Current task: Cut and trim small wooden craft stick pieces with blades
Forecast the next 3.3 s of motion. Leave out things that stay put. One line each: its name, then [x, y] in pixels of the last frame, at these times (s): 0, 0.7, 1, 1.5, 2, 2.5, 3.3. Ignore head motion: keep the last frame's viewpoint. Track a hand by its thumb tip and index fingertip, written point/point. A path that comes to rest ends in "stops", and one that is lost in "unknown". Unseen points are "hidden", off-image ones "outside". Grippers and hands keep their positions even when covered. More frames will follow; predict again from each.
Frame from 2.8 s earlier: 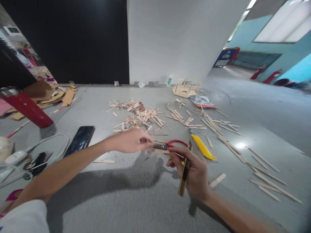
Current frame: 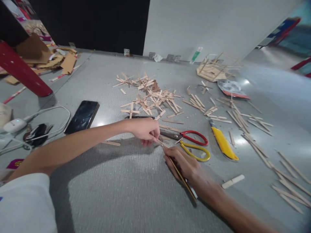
yellow and black utility knife: [182, 177] [172, 183] [170, 182] [173, 175] [177, 184] [175, 176] [178, 181]
thin wooden stick piece: [161, 144] [166, 150] [167, 149] [163, 145] [161, 142] [163, 143] [163, 142]
left hand: [156, 142]/[152, 145] [161, 145]/[152, 150] [159, 146]/[151, 148] [155, 139]/[146, 142] stops
right hand: [168, 160]/[159, 157] [163, 165]/[161, 157] [175, 166]/[164, 156] [183, 161]/[173, 157] [167, 164]/[160, 153] [165, 160]/[158, 152] [168, 159]/[160, 152]

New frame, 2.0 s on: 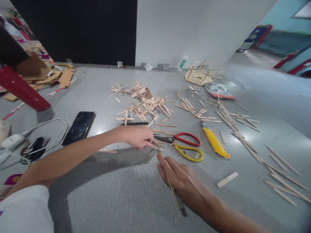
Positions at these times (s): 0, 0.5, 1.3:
yellow and black utility knife: [172, 186] [170, 179] [173, 184]

